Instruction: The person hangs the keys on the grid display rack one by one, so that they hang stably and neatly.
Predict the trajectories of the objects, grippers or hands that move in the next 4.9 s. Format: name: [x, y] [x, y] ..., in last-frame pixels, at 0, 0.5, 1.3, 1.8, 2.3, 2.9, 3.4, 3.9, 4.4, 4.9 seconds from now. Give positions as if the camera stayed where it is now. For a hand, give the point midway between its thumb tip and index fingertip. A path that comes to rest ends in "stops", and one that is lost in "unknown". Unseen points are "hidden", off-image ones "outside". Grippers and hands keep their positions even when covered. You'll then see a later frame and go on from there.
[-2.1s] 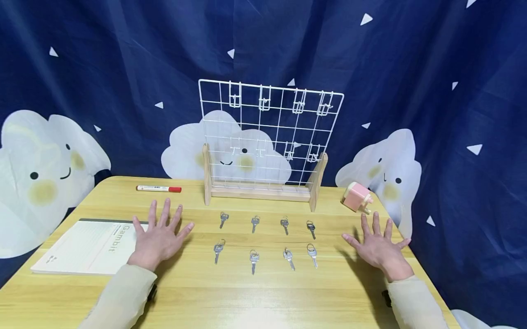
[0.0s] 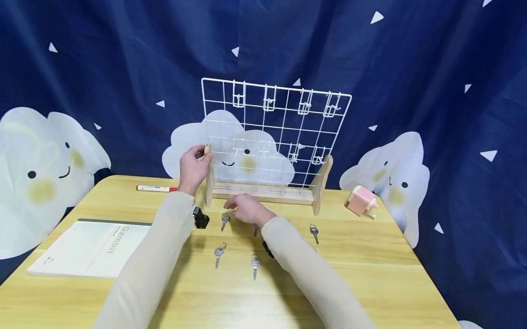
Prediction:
silver key with ring: [225, 220] [224, 221] [229, 215] [241, 202] [241, 201] [241, 185] [243, 171] [236, 153] [235, 121] [235, 106]
right hand: [225, 212] [222, 216] [226, 212] [236, 201] [238, 193] [240, 179] [241, 161] [239, 143] [239, 109] [241, 96]

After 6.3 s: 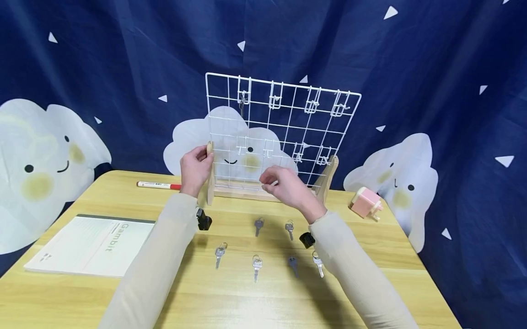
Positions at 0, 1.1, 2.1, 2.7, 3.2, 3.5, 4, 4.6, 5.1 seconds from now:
silver key with ring: [259, 225] [259, 225] [260, 224] [270, 211] [274, 203] [271, 187] [276, 167] [275, 142] [278, 121]

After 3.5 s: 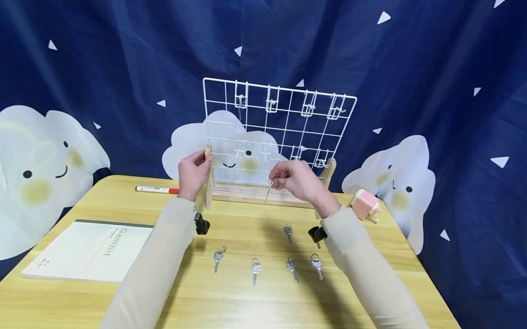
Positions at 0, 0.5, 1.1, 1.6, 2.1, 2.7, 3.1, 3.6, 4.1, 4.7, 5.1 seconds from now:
silver key with ring: [268, 190] [273, 170] [272, 145] [274, 124] [273, 112] [271, 115] stops
right hand: [272, 181] [276, 160] [277, 135] [281, 110] [279, 101] [279, 110] [282, 130] [292, 169] [297, 195] [294, 215] [292, 222]

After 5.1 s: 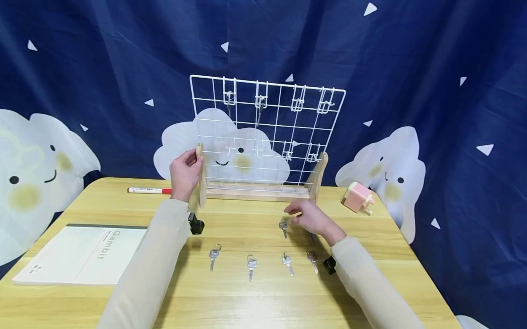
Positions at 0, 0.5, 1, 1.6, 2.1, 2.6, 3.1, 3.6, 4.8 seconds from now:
silver key with ring: [283, 227] [284, 227] [283, 227] [284, 228] [284, 225] [284, 222] [288, 216] [290, 208] [294, 177]
right hand: [286, 217] [283, 220] [281, 222] [283, 221] [285, 217] [285, 214] [289, 209] [291, 200] [295, 165]

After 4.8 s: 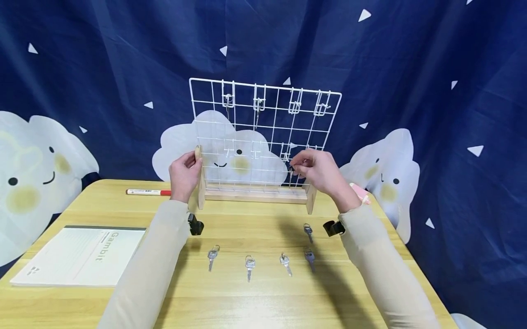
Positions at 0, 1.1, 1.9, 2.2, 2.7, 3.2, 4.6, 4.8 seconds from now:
silver key with ring: [291, 177] [297, 126] [297, 118] stops
right hand: [292, 166] [304, 113] [303, 104] [304, 105] [303, 123] [307, 159] [307, 225] [306, 226]

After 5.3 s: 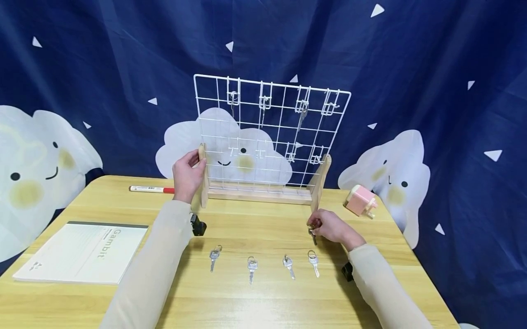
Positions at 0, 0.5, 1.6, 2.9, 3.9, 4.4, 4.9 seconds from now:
dark silver key with ring: [313, 234] [315, 236] [320, 222] [323, 196] [327, 171] [333, 151] [338, 126]
right hand: [310, 230] [312, 230] [320, 216] [323, 187] [329, 158] [335, 138] [341, 113]

